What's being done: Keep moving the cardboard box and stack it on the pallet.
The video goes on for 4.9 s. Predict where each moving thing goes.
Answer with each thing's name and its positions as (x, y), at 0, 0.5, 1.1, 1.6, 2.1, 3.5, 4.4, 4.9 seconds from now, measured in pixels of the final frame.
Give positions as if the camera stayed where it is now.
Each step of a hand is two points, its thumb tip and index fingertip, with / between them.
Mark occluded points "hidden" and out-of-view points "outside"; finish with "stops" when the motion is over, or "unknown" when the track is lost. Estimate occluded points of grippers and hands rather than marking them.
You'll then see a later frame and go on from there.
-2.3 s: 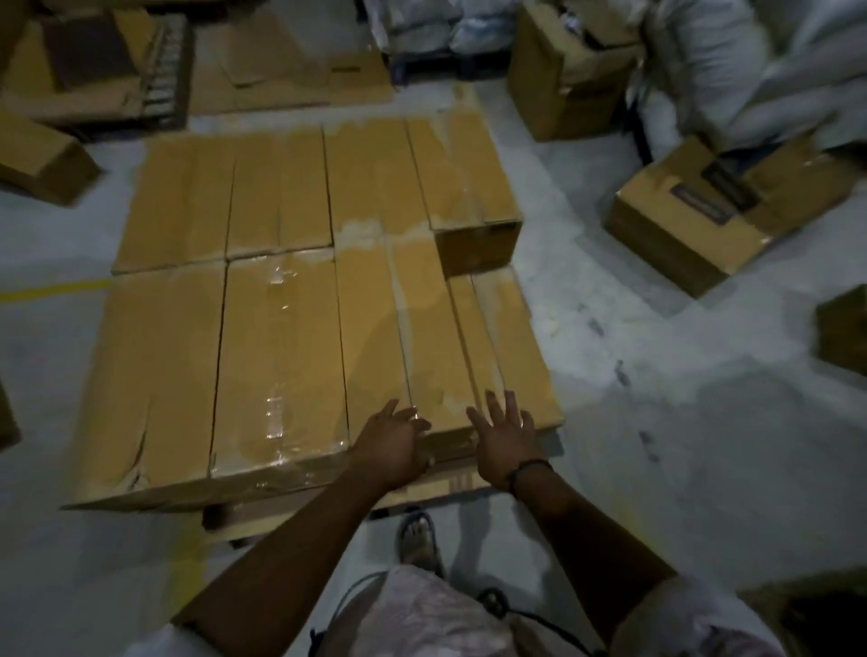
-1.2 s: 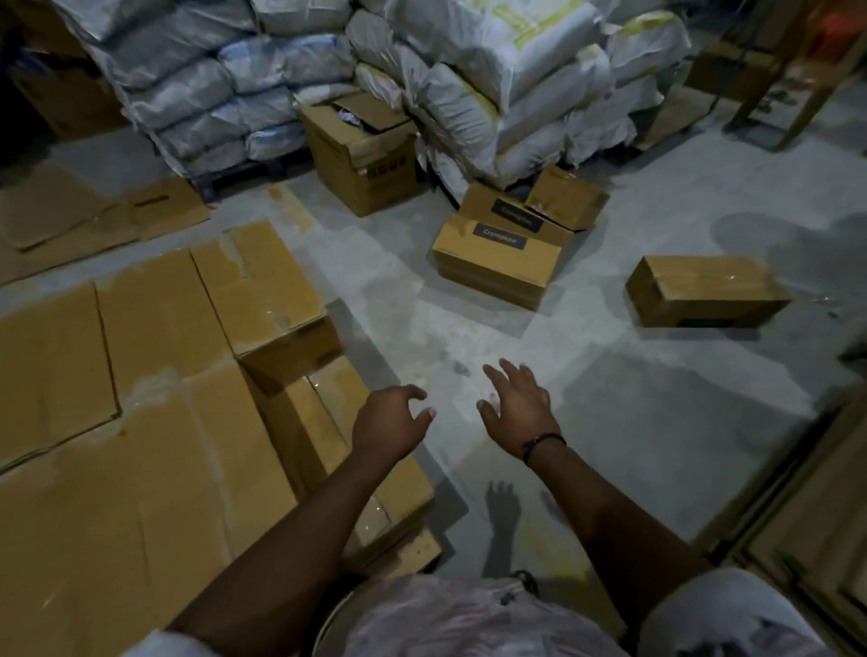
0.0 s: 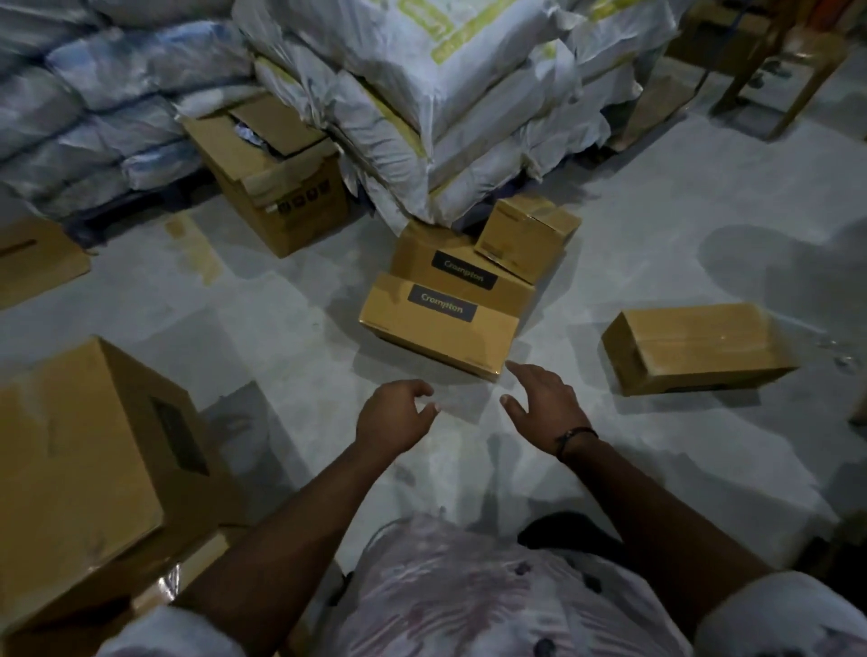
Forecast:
taped Crompton cardboard box: (436, 325) (436, 325) (435, 336) (417, 381) (418, 377) (354, 507) outside outside
left hand: (440, 402)/(431, 390) (440, 316)/(431, 319) (448, 310)/(437, 314) (419, 372)/(391, 385) (413, 370)/(405, 383) (339, 557)/(248, 566) outside outside
right hand: (505, 395)/(510, 362) (474, 303)/(472, 289) (459, 324)/(459, 315) (439, 344)/(432, 330) (423, 361)/(415, 346) (366, 510)/(343, 458) outside outside

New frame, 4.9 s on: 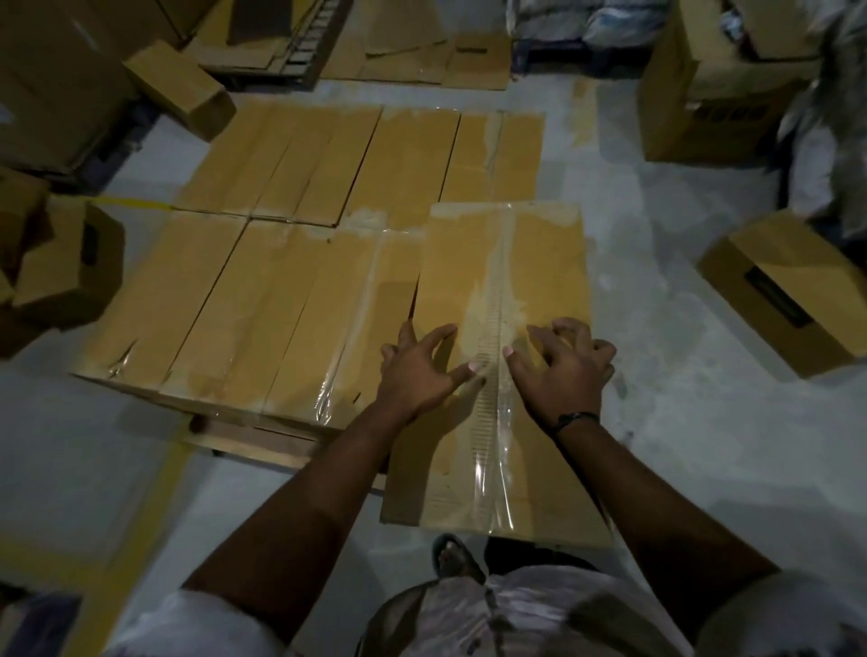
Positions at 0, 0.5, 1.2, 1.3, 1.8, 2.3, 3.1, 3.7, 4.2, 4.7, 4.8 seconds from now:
taped Crompton cardboard box: (499, 368) (478, 392) (479, 357) (482, 358) (477, 352) (479, 349) (469, 344) (490, 297) stops
left hand: (479, 364)/(454, 323) (464, 366)/(440, 334) (378, 448)/(391, 389) (378, 448)/(392, 388) (375, 435)/(388, 391) (372, 428)/(386, 395) (380, 438)/(386, 398) (460, 399)/(461, 358) (748, 466)/(751, 418) outside outside
right hand: (510, 353)/(528, 338) (485, 357)/(503, 345) (442, 439)/(483, 399) (441, 451)/(487, 407) (455, 453)/(482, 408) (467, 463)/(483, 406) (450, 462)/(472, 426) (499, 417)/(527, 380) (782, 503)/(833, 467) outside outside

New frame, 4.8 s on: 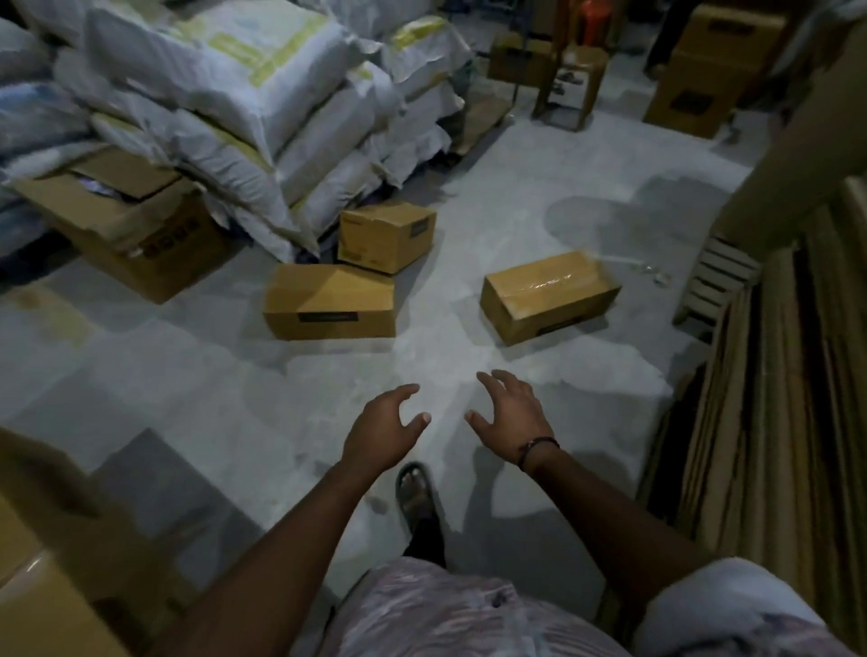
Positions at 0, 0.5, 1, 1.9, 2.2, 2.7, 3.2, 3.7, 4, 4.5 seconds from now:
taped Crompton cardboard box: (549, 295) (549, 295) (549, 295) (553, 288) (560, 292) (528, 247) (446, 222) (303, 357) (218, 491) outside
left hand: (430, 415)/(417, 386) (453, 277)/(450, 263) (515, 230)/(512, 227) (534, 284)/(534, 275) (543, 276)/(543, 264) (531, 216)/(513, 208) (454, 184)/(411, 177) (309, 330)/(224, 356) (216, 458)/(92, 563) outside
right hand: (468, 411)/(482, 374) (504, 278)/(525, 268) (561, 242)/(576, 243) (549, 296)/(563, 294) (548, 285)/(567, 290) (533, 218)/(546, 227) (453, 186)/(457, 187) (303, 334)/(289, 315) (207, 464)/(180, 441) outside

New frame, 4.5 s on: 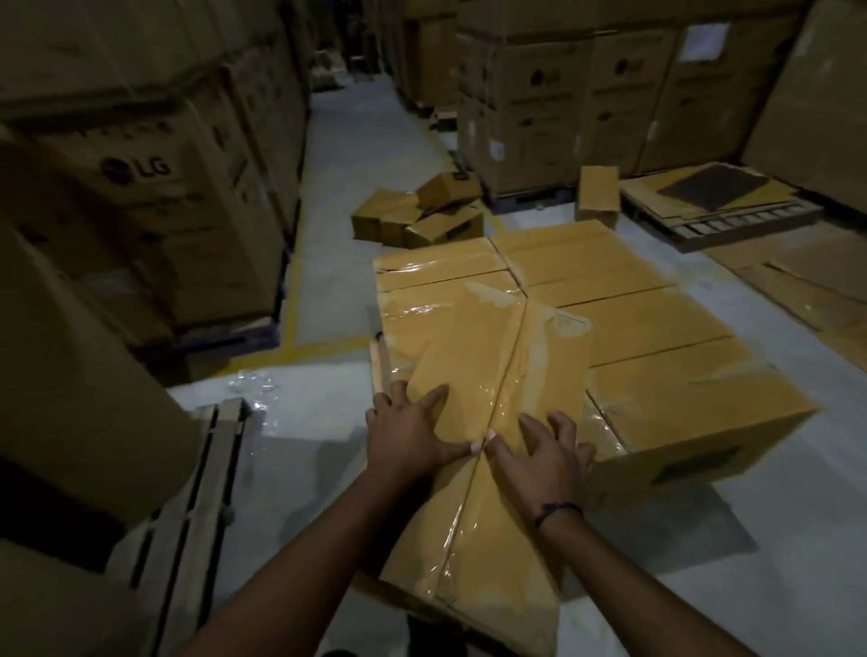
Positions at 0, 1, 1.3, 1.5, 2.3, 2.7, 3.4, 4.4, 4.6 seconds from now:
taped Crompton cardboard box: (485, 454) (311, 260) (332, 238) (343, 219) (392, 193) (400, 203) (388, 196) (395, 198) (395, 198)
left hand: (482, 445)/(442, 382) (306, 246)/(305, 217) (326, 225)/(331, 202) (341, 206)/(349, 188) (389, 185)/(402, 178) (381, 212)/(397, 204) (355, 213)/(371, 206) (360, 216)/(376, 212) (361, 215)/(377, 211)
right hand: (491, 435)/(518, 419) (315, 251)/(343, 252) (335, 228)/(359, 232) (350, 210)/(373, 216) (392, 193)/(410, 198) (378, 222)/(402, 222) (360, 233)/(380, 230) (368, 240)/(382, 238) (366, 240)/(379, 238)

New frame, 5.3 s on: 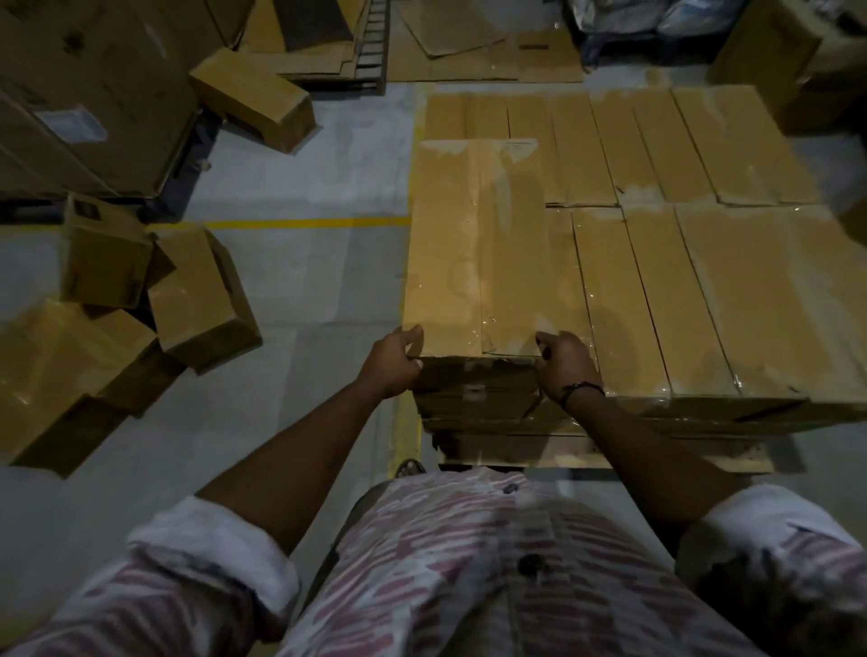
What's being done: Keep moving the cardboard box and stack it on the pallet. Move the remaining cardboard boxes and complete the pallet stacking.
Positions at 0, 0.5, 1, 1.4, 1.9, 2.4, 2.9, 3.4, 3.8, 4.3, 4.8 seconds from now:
taped Crompton cardboard box: (478, 255) (476, 255) (480, 257) (499, 282) (506, 289) (490, 285) (455, 252) stops
left hand: (418, 362)/(414, 324) (417, 365)/(416, 326) (413, 309)/(404, 288) (412, 237)/(401, 227) (418, 229)/(412, 227) (421, 241)/(413, 217) (557, 297)/(542, 270) (830, 347)/(797, 315) outside outside outside
right hand: (538, 364)/(538, 344) (530, 364)/(537, 351) (479, 323)/(482, 296) (428, 227)/(437, 210) (411, 225)/(426, 200) (437, 251)/(452, 230) (566, 316)/(578, 285) outside outside outside outside

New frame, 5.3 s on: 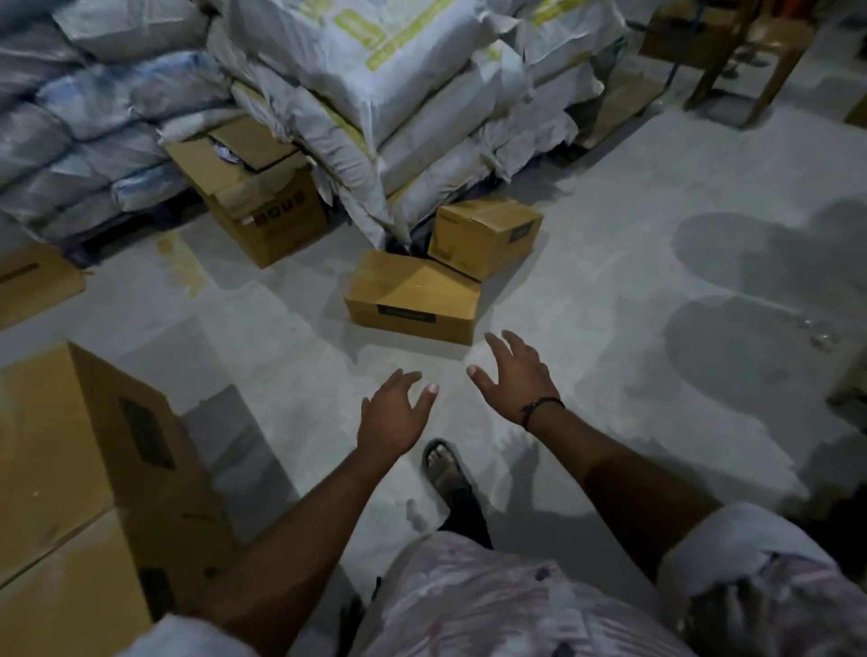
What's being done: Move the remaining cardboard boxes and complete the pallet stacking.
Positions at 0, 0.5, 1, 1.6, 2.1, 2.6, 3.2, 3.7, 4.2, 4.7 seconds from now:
taped Crompton cardboard box: (485, 237) (485, 237) (485, 237) (489, 227) (470, 244) (280, 293) outside outside outside outside
left hand: (434, 381)/(420, 375) (444, 236)/(434, 244) (468, 186)/(458, 194) (474, 209)/(457, 202) (466, 196)/(442, 194) (318, 290)/(247, 293) outside outside unknown
right hand: (472, 366)/(490, 334) (494, 236)/(512, 229) (497, 194)/(512, 209) (490, 212)/(503, 222) (482, 200)/(498, 213) (334, 268)/(342, 260) outside outside outside outside

